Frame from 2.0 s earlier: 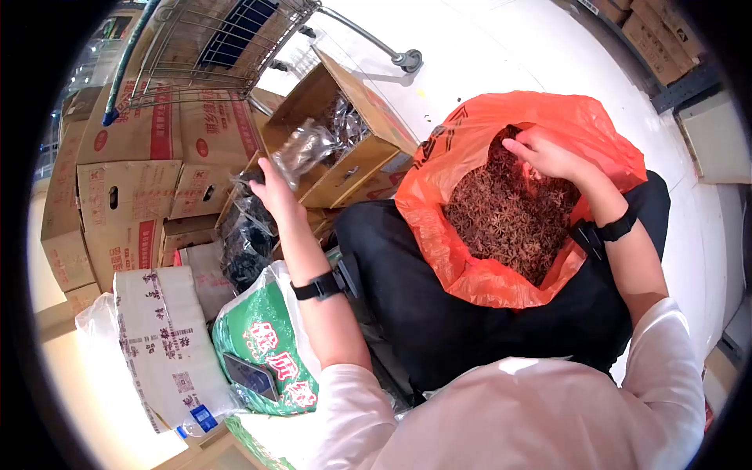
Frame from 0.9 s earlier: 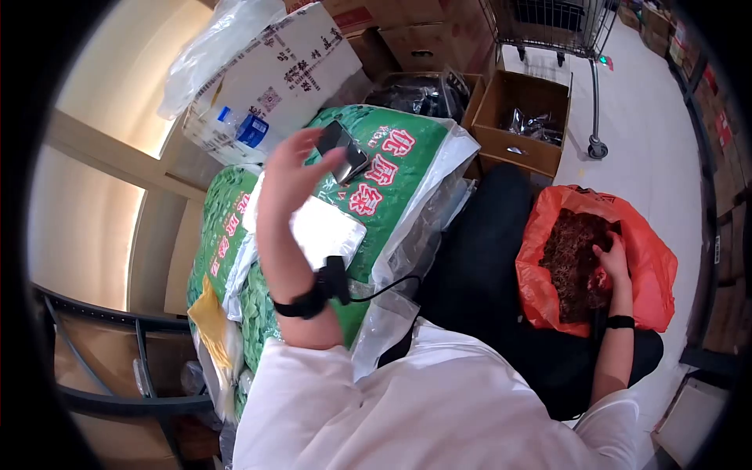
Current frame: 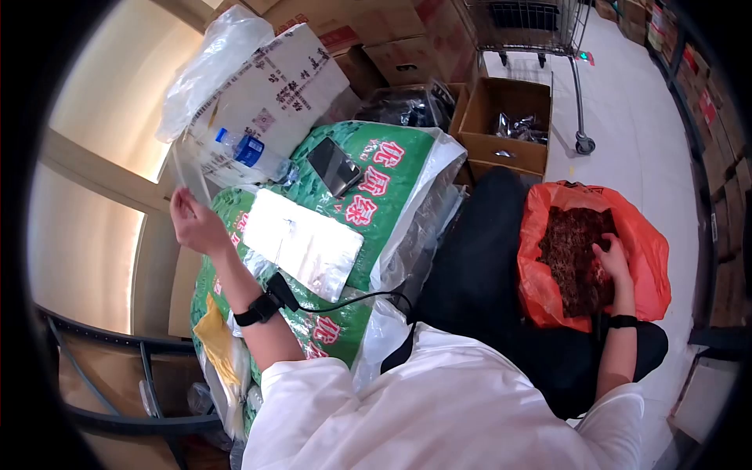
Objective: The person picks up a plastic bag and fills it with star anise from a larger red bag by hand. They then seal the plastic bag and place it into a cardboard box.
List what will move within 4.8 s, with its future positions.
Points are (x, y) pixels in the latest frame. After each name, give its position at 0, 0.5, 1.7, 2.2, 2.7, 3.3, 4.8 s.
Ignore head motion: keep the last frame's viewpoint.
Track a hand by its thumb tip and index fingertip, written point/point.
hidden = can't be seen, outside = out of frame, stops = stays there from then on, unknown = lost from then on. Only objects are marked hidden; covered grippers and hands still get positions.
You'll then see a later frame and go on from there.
clear plastic zip bag: (192, 170) (572, 225) (585, 260) (601, 244) (607, 240) (611, 246) (593, 261)
left hand: (183, 189)/(184, 183) (570, 206)/(560, 210) (597, 242)/(594, 244) (594, 245)/(598, 241) (597, 241)/(603, 237) (593, 240)/(604, 234) (579, 245)/(591, 228)
right hand: (595, 244)/(605, 231) (612, 229)/(605, 243) (603, 242)/(595, 254) (597, 239)/(595, 252) (596, 242)/(591, 249) (606, 241)/(604, 250) (604, 272)/(617, 266)

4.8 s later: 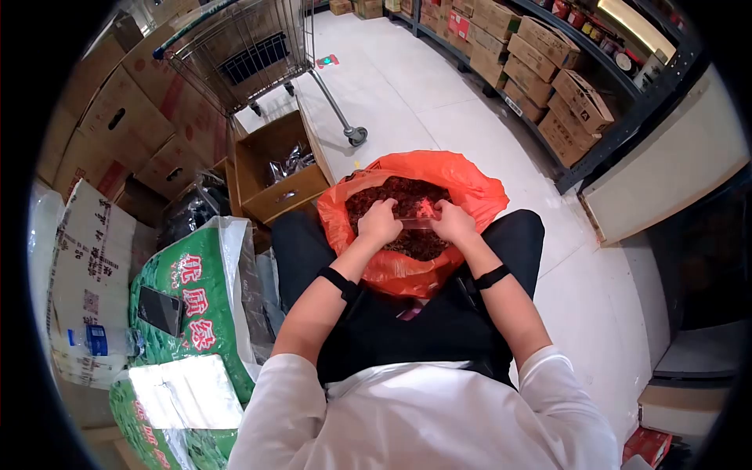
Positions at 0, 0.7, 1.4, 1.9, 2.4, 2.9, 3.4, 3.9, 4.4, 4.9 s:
clear plastic zip bag: (415, 220) (408, 223) (419, 212) (427, 229) (423, 224) (419, 223) stops
left hand: (392, 218)/(393, 197) (393, 218)/(394, 208) (388, 203)/(382, 201) (397, 217)/(386, 218) (390, 208)/(388, 217) (392, 209)/(388, 213) (388, 208)/(386, 215) (385, 207)/(385, 214) (387, 210)/(388, 218) (382, 201)/(384, 211)
right hand: (431, 218)/(439, 205) (416, 230)/(403, 222) (436, 226)/(432, 192) (444, 242)/(439, 212) (442, 239)/(438, 209) (442, 242)/(437, 213) (441, 239)/(438, 211) (444, 242)/(438, 211) (443, 241)/(438, 214) (445, 241)/(441, 204)

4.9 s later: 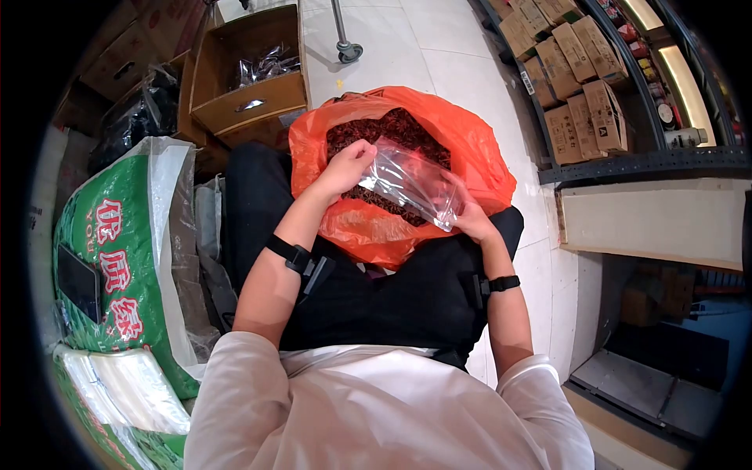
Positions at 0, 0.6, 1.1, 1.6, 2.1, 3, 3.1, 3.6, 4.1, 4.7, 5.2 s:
clear plastic zip bag: (411, 183) (421, 185) (422, 183) (410, 195) (408, 195) (437, 179) (437, 181) (433, 186) (412, 195) (362, 133) (353, 126)
left hand: (375, 146)/(374, 158) (382, 157)/(378, 165) (379, 145)/(376, 155) (375, 148)/(375, 157) (374, 147)/(375, 157) (387, 158)/(387, 157) (388, 159)/(387, 160) (409, 206)/(403, 134) (418, 219)/(418, 130) (389, 150)/(342, 93) (381, 143)/(332, 90)
right hand: (436, 215)/(443, 170) (443, 211)/(448, 169) (446, 211)/(450, 170) (441, 222)/(438, 176) (437, 224)/(440, 178) (469, 210)/(471, 168) (469, 211)/(469, 167) (460, 209)/(465, 160) (425, 182)/(424, 166) (408, 173)/(413, 176) (404, 167)/(407, 164)

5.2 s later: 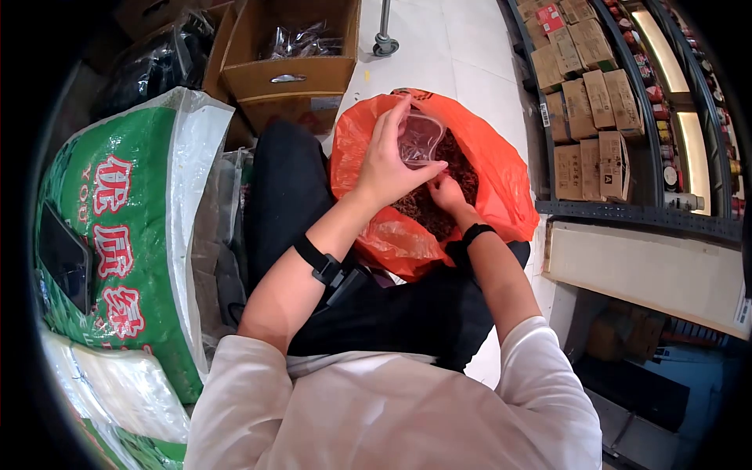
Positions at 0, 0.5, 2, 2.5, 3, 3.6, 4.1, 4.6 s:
clear plastic zip bag: (419, 139) (419, 137) (461, 175) (467, 195) (464, 191) (466, 192) (435, 146) (423, 131)
handful of star anise: hidden hidden (486, 200) (516, 170) (500, 163) hidden hidden hidden
left hand: (442, 163)/(407, 95) (439, 160)/(408, 94) (458, 189)/(477, 133) (477, 223)/(467, 158) (475, 216)/(462, 152) (472, 215)/(465, 151) (454, 172)/(424, 107) (445, 156)/(412, 96)
right hand: (427, 178)/(430, 175) (420, 196)/(421, 196) (479, 176)/(466, 193) (514, 143)/(500, 156) (516, 139)/(496, 146) (515, 154)/(498, 156) (436, 178)/(434, 184) (427, 185)/(428, 193)

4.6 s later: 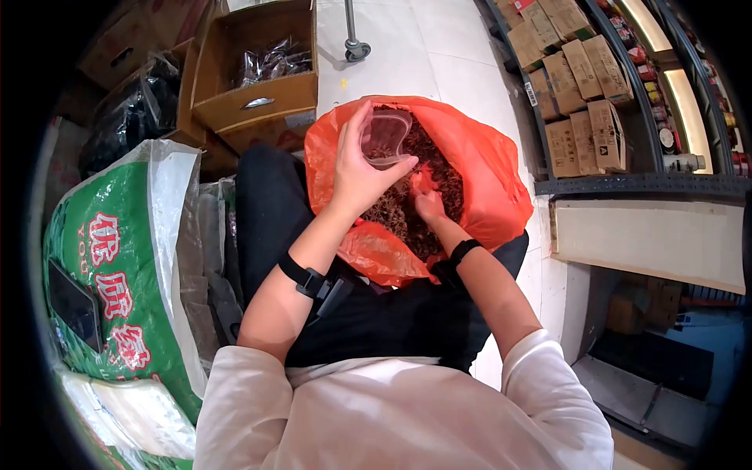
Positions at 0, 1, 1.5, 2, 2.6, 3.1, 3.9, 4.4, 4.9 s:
clear plastic zip bag: (385, 135) (380, 131) (380, 130) (391, 137) (418, 162) (444, 186) (426, 170) (403, 153) (403, 151)
handful of star anise: hidden hidden hidden (394, 224) (464, 201) (476, 176) hidden hidden hidden
left hand: (413, 157)/(368, 102) (406, 150)/(362, 97) (406, 149)/(364, 97) (410, 158)/(378, 99) (428, 182)/(418, 123) (448, 207)/(436, 149) (437, 195)/(416, 132) (423, 176)/(387, 122) (422, 174)/(388, 119)
right hand: (414, 185)/(417, 193) (403, 168)/(404, 169) (394, 175)/(390, 175) (379, 208)/(371, 216) (461, 172)/(445, 186) (484, 146)/(456, 158) (457, 162)/(461, 153) (430, 190)/(436, 178) (452, 173)/(451, 163)

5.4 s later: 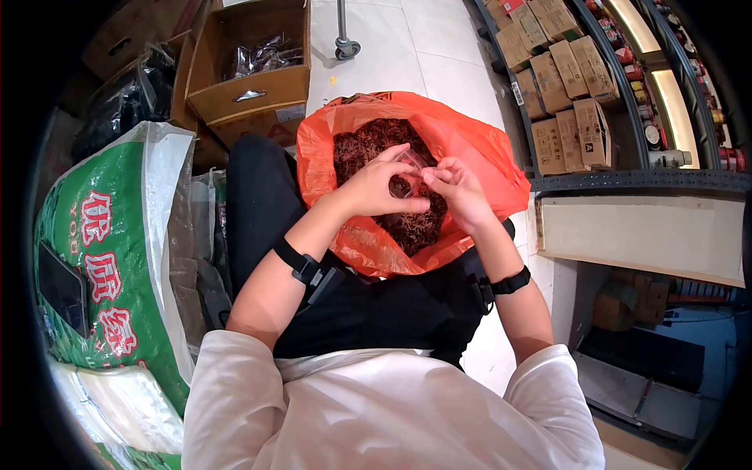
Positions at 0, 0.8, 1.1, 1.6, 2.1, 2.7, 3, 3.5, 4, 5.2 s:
clear plastic zip bag: (408, 176) (410, 191) (411, 192) (410, 194) (411, 203) (409, 203) (407, 200) (411, 205) (411, 205) (404, 198)
left hand: (414, 198)/(417, 169) (417, 186)/(415, 180) (418, 185)/(418, 179) (413, 182)/(410, 178) (417, 188)/(418, 181) (417, 189)/(416, 182) (416, 186)/(415, 180) (416, 191)/(417, 186) (417, 192)/(417, 186) (414, 188)/(409, 183)
right hand: (429, 174)/(439, 163) (423, 183)/(437, 179) (425, 183)/(438, 179) (422, 183)/(435, 181) (425, 182)/(443, 169) (426, 186)/(440, 175) (429, 181)/(448, 168) (427, 187)/(438, 175) (423, 188)/(435, 176) (478, 154)/(487, 186)

